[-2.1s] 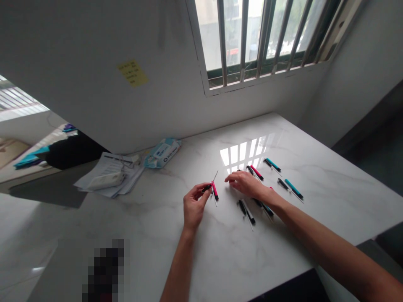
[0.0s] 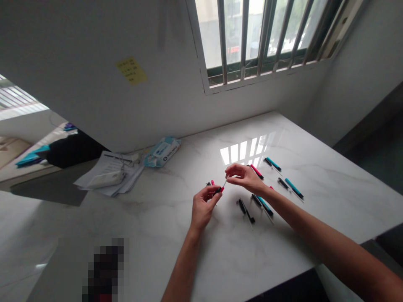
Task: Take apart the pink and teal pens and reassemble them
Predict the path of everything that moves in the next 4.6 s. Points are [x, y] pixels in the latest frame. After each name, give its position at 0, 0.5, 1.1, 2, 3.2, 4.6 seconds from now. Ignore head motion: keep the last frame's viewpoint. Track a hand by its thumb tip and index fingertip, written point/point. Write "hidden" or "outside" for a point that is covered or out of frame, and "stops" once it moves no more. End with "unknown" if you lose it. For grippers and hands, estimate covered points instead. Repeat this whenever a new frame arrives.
pink pen barrel with black clicker: [217, 193] [218, 193] [208, 192] [209, 192] [213, 194] [212, 193]
black pen grip section: [217, 191] [224, 180] [234, 174] [234, 174] [226, 186] [223, 188]
left hand: [222, 193]/[221, 188] [222, 193]/[220, 188] [213, 190]/[214, 187] [215, 191]/[217, 189] stops
right hand: [227, 181]/[226, 175] [228, 179]/[229, 177] [230, 178]/[228, 172] [231, 178]/[229, 173] [228, 190]/[225, 184] [228, 188]/[228, 188]

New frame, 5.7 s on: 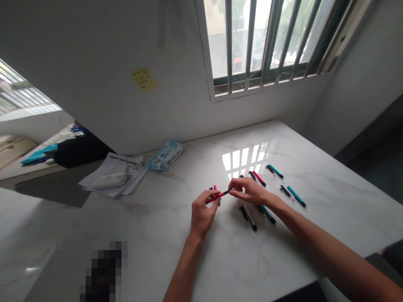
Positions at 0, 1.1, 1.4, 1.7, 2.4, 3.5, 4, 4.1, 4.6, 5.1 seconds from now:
pink pen barrel with black clicker: [214, 198] [214, 167] stops
black pen grip section: [227, 192] [217, 175] [218, 175] hidden hidden hidden hidden hidden hidden hidden
black pen grip section: hidden [209, 197] [209, 197] [209, 197] [209, 191] [193, 197] [193, 197] stops
left hand: [220, 196]/[222, 194] [190, 198]/[195, 195] [189, 198]/[194, 196] [187, 197]/[191, 194] [190, 197]/[193, 194] [196, 197]/[196, 194] stops
right hand: [230, 193]/[230, 193] [219, 176]/[217, 177] [220, 180]/[216, 178] [215, 197]/[204, 184] [214, 196]/[201, 186] [199, 191]/[198, 186] [198, 194]/[198, 190] [198, 194]/[198, 191] [199, 196]/[199, 192] [199, 192]/[200, 193]

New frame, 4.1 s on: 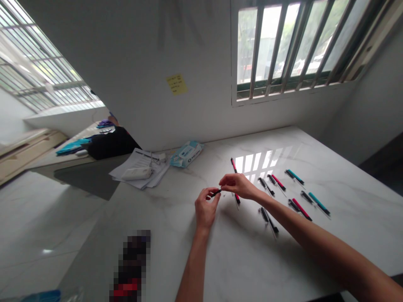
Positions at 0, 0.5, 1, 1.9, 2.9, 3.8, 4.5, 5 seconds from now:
pink pen barrel with black clicker: [237, 198] [237, 198] [237, 198] hidden [225, 197] [219, 194] stops
left hand: [219, 193]/[219, 191] [220, 190]/[218, 189] [220, 191]/[217, 190] [215, 190]/[210, 184] [223, 192]/[218, 188] stops
right hand: [221, 189]/[220, 187] [222, 190]/[222, 188] [222, 187]/[222, 188] [220, 191]/[224, 198] [229, 207]/[212, 186] [224, 183]/[222, 183] [228, 188]/[226, 190] [236, 198]/[235, 201]

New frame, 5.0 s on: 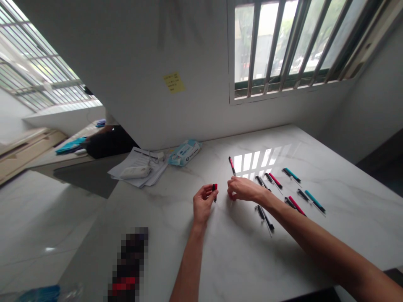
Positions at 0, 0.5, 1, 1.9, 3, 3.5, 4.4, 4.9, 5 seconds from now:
black pen grip section: [213, 188] [216, 189] [216, 189] [216, 188] [218, 190] [219, 190] [220, 190] [226, 170] [234, 164]
thin pen ink refill: [232, 196] [230, 171] [233, 168] [216, 179] [224, 179] stops
right hand: [233, 197]/[231, 199] [227, 171]/[224, 167] [230, 165]/[225, 166] [228, 184]/[223, 185] [229, 171]/[229, 168] [228, 175]/[225, 171] [226, 187]/[221, 180] [227, 171]/[225, 167] [231, 168]/[228, 165]

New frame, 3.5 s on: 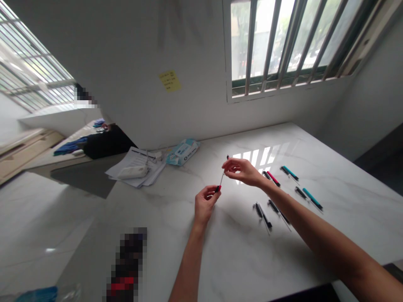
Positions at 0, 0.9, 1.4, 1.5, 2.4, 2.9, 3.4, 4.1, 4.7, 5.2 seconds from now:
black pen grip section: [217, 190] [218, 190] [224, 169] [231, 163] [232, 175] [226, 184] [225, 185] [224, 185] [228, 187] [235, 191]
left hand: [221, 191]/[219, 188] [222, 192]/[220, 188] [219, 191]/[217, 187] [215, 191]/[215, 187] [213, 191]/[215, 188] [218, 193]/[221, 189] [217, 192]/[220, 189] [217, 191]/[220, 189] [222, 193]/[224, 190] [228, 195]/[230, 193]
right hand: [225, 174]/[223, 170] [224, 186]/[219, 179] [224, 170]/[223, 167] [229, 167]/[225, 164] [232, 178]/[227, 176] [227, 187]/[221, 186] [229, 184]/[226, 184] [228, 183]/[230, 185] [233, 185]/[233, 185] [239, 192]/[240, 190]

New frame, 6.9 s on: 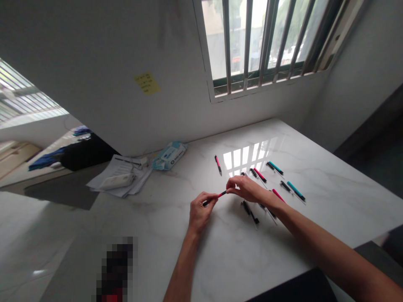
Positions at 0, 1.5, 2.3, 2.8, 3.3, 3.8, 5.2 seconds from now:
pink pen barrel with black clicker: [212, 199] [220, 162] stops
black pen grip section: [224, 193] [225, 168] [222, 168] stops
black pen grip section: hidden hidden [243, 175] [243, 175] [243, 175] [243, 175] [225, 183]
left hand: [217, 196]/[219, 196] [205, 194]/[207, 190] [209, 195]/[212, 192] [220, 179]/[223, 177] [221, 183]/[225, 181] [223, 183]/[228, 181] [229, 183]/[229, 181]
right hand: [226, 191]/[228, 191] [227, 167]/[226, 163] [252, 169]/[241, 161] [251, 177]/[241, 169] [248, 179]/[238, 170] [246, 180]/[237, 171] [235, 177]/[235, 173]

